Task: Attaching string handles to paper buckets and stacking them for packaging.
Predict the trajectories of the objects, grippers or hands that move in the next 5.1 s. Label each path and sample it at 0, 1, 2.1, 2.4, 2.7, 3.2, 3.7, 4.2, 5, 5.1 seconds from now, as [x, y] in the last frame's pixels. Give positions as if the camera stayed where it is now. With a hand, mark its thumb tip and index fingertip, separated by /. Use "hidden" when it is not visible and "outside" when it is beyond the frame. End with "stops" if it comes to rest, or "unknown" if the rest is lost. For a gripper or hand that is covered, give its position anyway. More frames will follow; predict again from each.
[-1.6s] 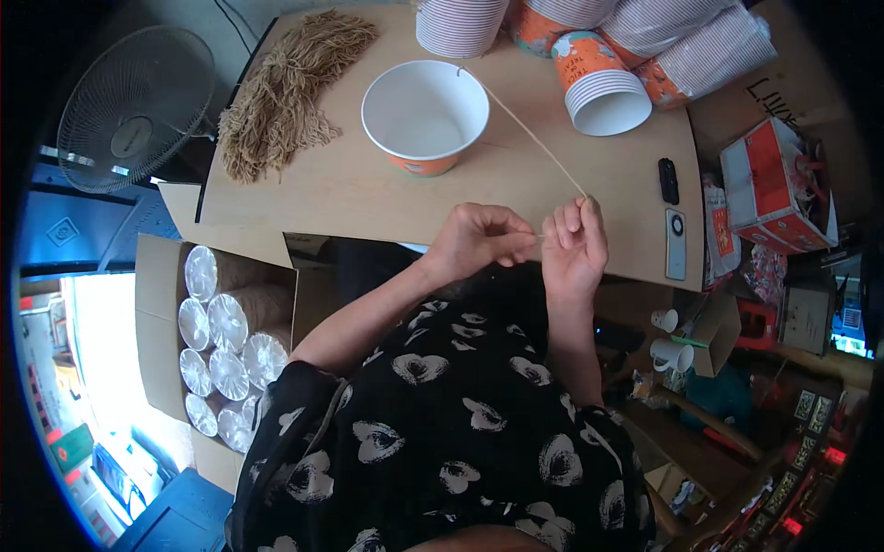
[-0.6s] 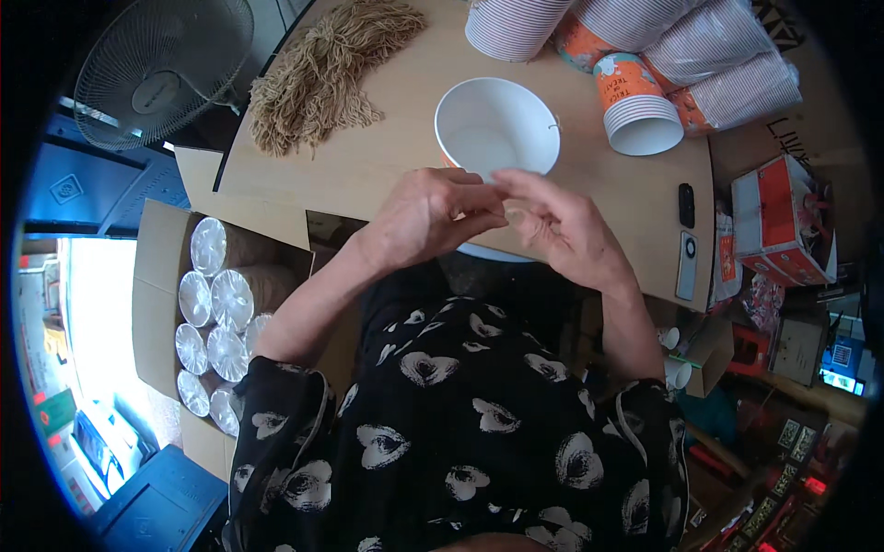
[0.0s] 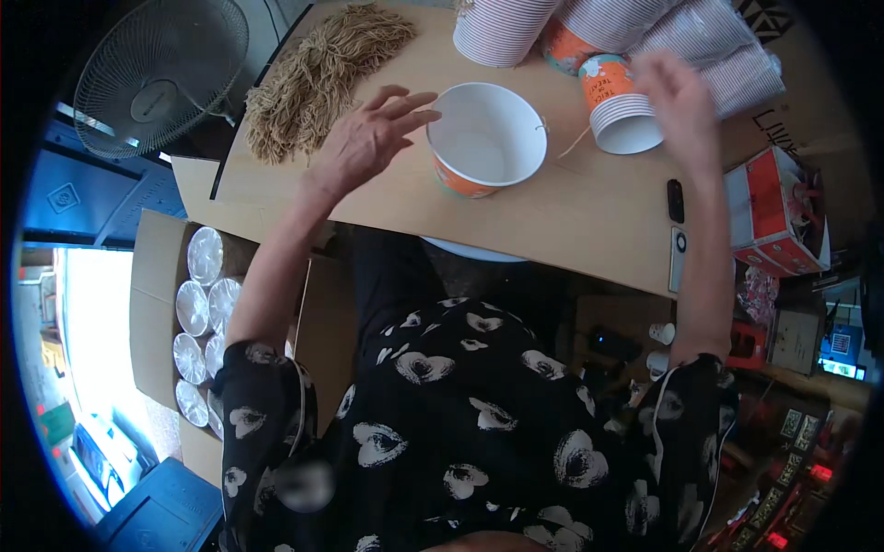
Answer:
orange paper bucket: [485, 138] [451, 131] [456, 131] [456, 131] [457, 131] [453, 112] [455, 113] [449, 118] [454, 124] [454, 124]
tan string handle: [577, 139] [484, 120] [489, 124] [490, 125] [488, 131] [499, 150] [502, 160] [503, 154] [497, 136] [497, 136]
left hand: [416, 144]/[420, 126] [442, 135]/[443, 128] [456, 144]/[455, 137] [456, 145]/[459, 136] [456, 150]/[465, 125] [492, 154]/[480, 138] [492, 161]/[479, 171] [447, 163]/[445, 151] [458, 153]/[458, 146] [459, 155]/[458, 148]
right hand: [637, 71]/[631, 71] [477, 148]/[486, 149] [485, 153]/[485, 158] [486, 152]/[483, 158] [503, 148]/[497, 153] [511, 163]/[512, 159] [511, 176]/[510, 172] [510, 170]/[516, 168] [484, 164]/[492, 161] [483, 165]/[491, 161]

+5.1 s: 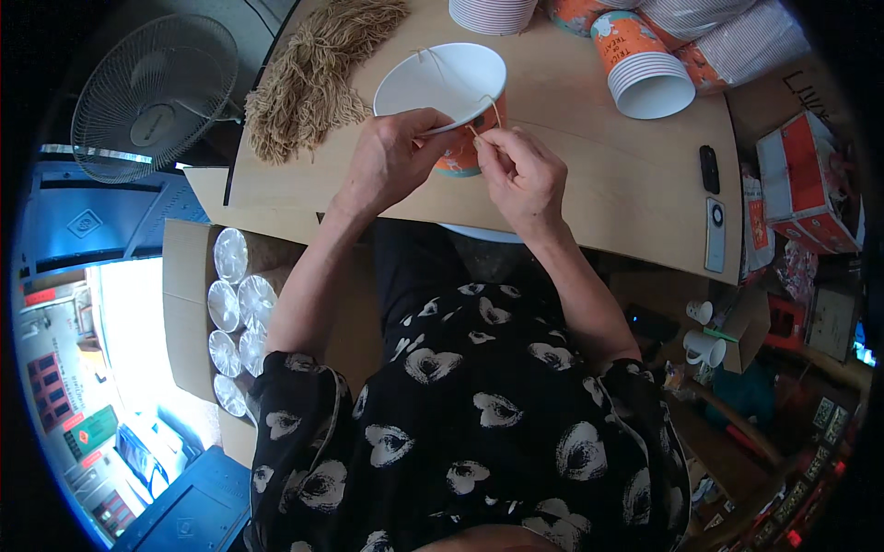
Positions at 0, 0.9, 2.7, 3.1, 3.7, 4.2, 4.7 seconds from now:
tan string handle: [493, 112] [493, 124] [487, 140] [490, 126] stops
left hand: [453, 137]/[453, 129] [455, 149]/[468, 129] [454, 156]/[446, 137] [454, 139]/[446, 128] [462, 142]/[455, 131] [459, 142]/[456, 129] [467, 155]/[466, 143]
right hand: [482, 145]/[489, 141] [480, 156]/[487, 152] [498, 159]/[502, 156] [487, 153]/[496, 153] [486, 146]/[493, 147] [487, 148]/[494, 149] [485, 154]/[492, 151]

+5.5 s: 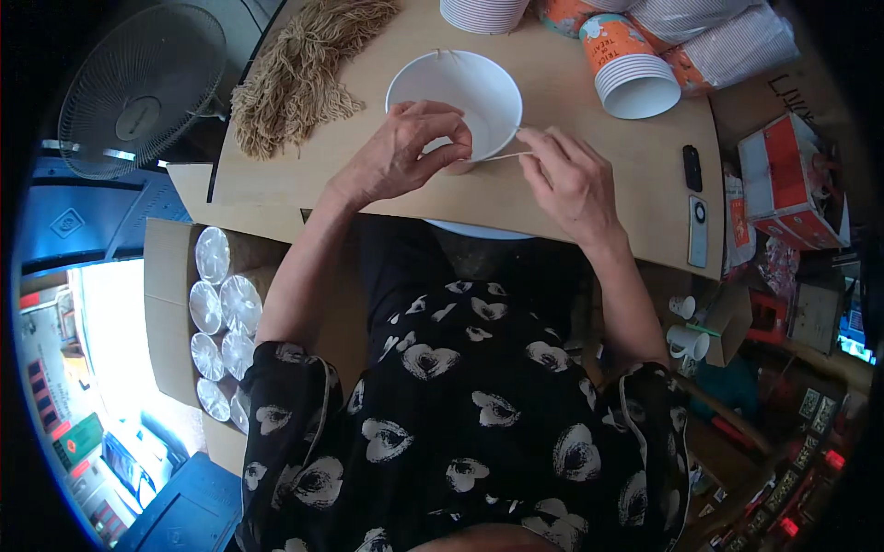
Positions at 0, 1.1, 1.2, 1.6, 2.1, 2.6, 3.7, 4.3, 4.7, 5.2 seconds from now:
orange paper bucket: [456, 106] [472, 147] [473, 148] [475, 154] [484, 139] [481, 137] [509, 135] [513, 140] [506, 136] [501, 134]
tan string handle: [503, 156] [472, 147] [472, 148] [466, 123] [483, 120] [481, 123] [519, 111] [516, 116] [508, 112] [504, 117]
left hand: [459, 145]/[457, 138] [490, 98]/[498, 115] [485, 95]/[496, 115] [459, 82]/[483, 98] [490, 106]/[503, 114] [490, 105]/[489, 119] [502, 105]/[508, 128] [502, 126]/[504, 127] [499, 126]/[500, 114] [492, 126]/[493, 115]
right hand: [530, 159]/[523, 135] [493, 127]/[483, 116] [496, 126]/[484, 115] [505, 129]/[476, 85] [528, 97]/[512, 78] [511, 134]/[506, 112] [542, 106]/[545, 113] [536, 101]/[531, 108] [515, 102]/[511, 109] [511, 107]/[505, 116]

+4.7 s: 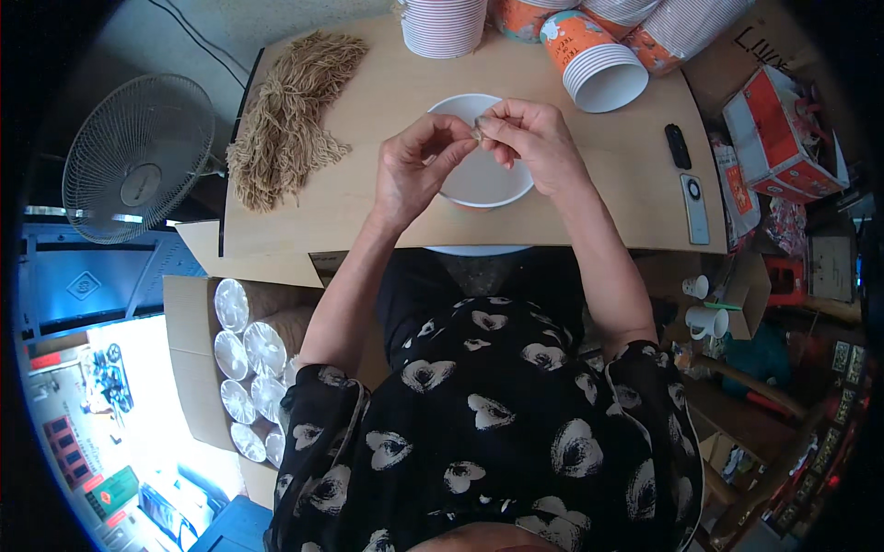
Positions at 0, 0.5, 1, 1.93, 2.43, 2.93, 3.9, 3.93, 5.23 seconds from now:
orange paper bucket: [479, 156] [473, 155] [472, 154] [470, 158] [470, 160] [472, 163] [477, 164] [477, 164] [492, 174]
tan string handle: [477, 132] [474, 138] [472, 139] [477, 148] [485, 151] [480, 156] [485, 159] [485, 159] [507, 163]
left hand: [471, 148]/[470, 136] [464, 149]/[463, 139] [457, 141]/[464, 135] [471, 156]/[472, 148] [473, 160]/[477, 156] [472, 159]/[476, 155] [478, 167]/[472, 164] [479, 168]/[473, 164] [492, 171]/[496, 161]
right hand: [481, 122]/[479, 129] [480, 128]/[475, 136] [484, 159]/[490, 142] [485, 158]/[486, 151] [495, 155]/[486, 155] [489, 152]/[480, 147] [494, 156]/[487, 156] [494, 157]/[487, 156] [514, 169]/[512, 166]

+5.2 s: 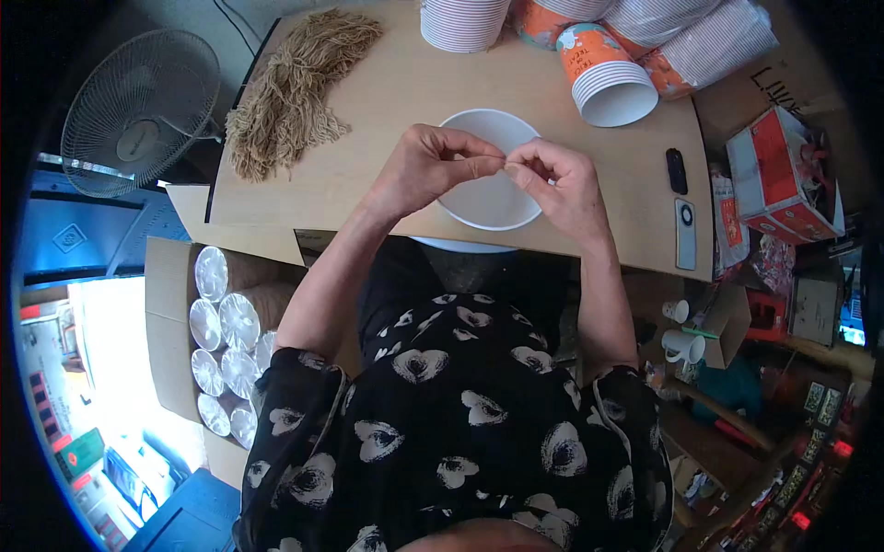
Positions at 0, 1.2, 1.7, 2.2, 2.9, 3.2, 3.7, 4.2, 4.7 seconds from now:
orange paper bucket: [490, 170] outside outside outside outside outside outside hidden hidden
short stack of orange paper buckets: [606, 77] [606, 77] [606, 77] [606, 77] [606, 77] [609, 79] [603, 76] [577, 59] [595, 61]
orange paper bucket: hidden hidden hidden hidden hidden hidden [615, 112] [591, 107] [608, 135]
left hand: [490, 168]/[495, 158] outside outside outside [603, 65]/[610, 53] [613, 89]/[618, 77] [589, 86]/[592, 80] [574, 101]/[577, 90] [570, 87]/[567, 81]
right hand: [512, 169]/[510, 165] [636, 197]/[628, 184] [619, 209]/[613, 209] [806, 425]/[795, 413] [807, 485]/[805, 503] [813, 390]/[823, 393] [626, 137]/[641, 116] [612, 115]/[621, 103] [656, 167]/[656, 168]

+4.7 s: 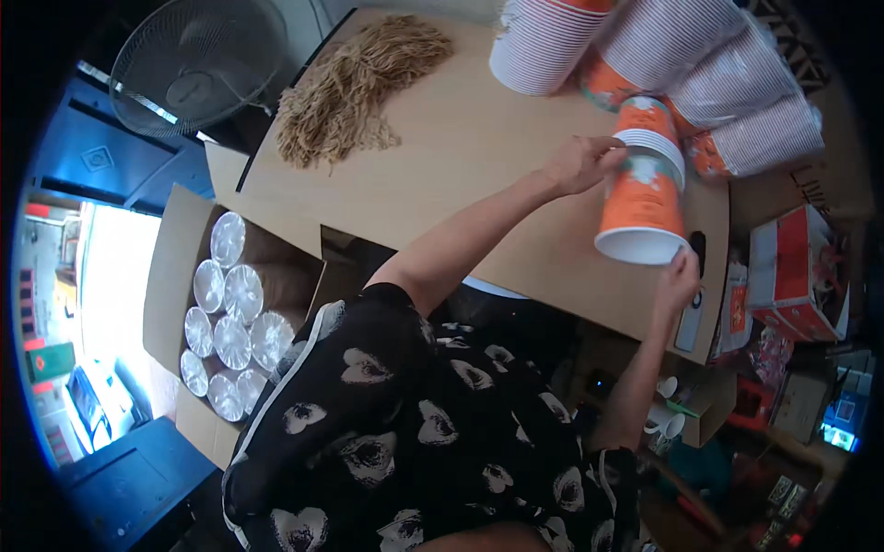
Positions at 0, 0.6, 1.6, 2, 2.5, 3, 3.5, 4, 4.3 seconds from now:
short stack of orange paper buckets: [648, 135] [657, 162] stops
orange paper bucket: [642, 211] [529, 183] [524, 181] [524, 181] [524, 181] [532, 206] [513, 189] [509, 186] [505, 179]
tan string handle: hidden hidden hidden [510, 323] [571, 342] [574, 219] [547, 205] [546, 210] [556, 238]
left hand: [619, 157]/[617, 150] [393, 130]/[386, 129] [488, 334]/[488, 327] [505, 328]/[503, 315] [555, 237]/[540, 222] [535, 201]/[544, 176] [521, 205]/[533, 181] [523, 210]/[539, 188] [527, 225]/[545, 205]
right hand: [679, 249]/[679, 250] [583, 208]/[580, 214] [495, 297]/[482, 294] [509, 332]/[512, 327] [589, 292]/[586, 292] [575, 229]/[576, 227] [547, 213]/[552, 214] [545, 216]/[547, 214] [542, 222]/[545, 222]

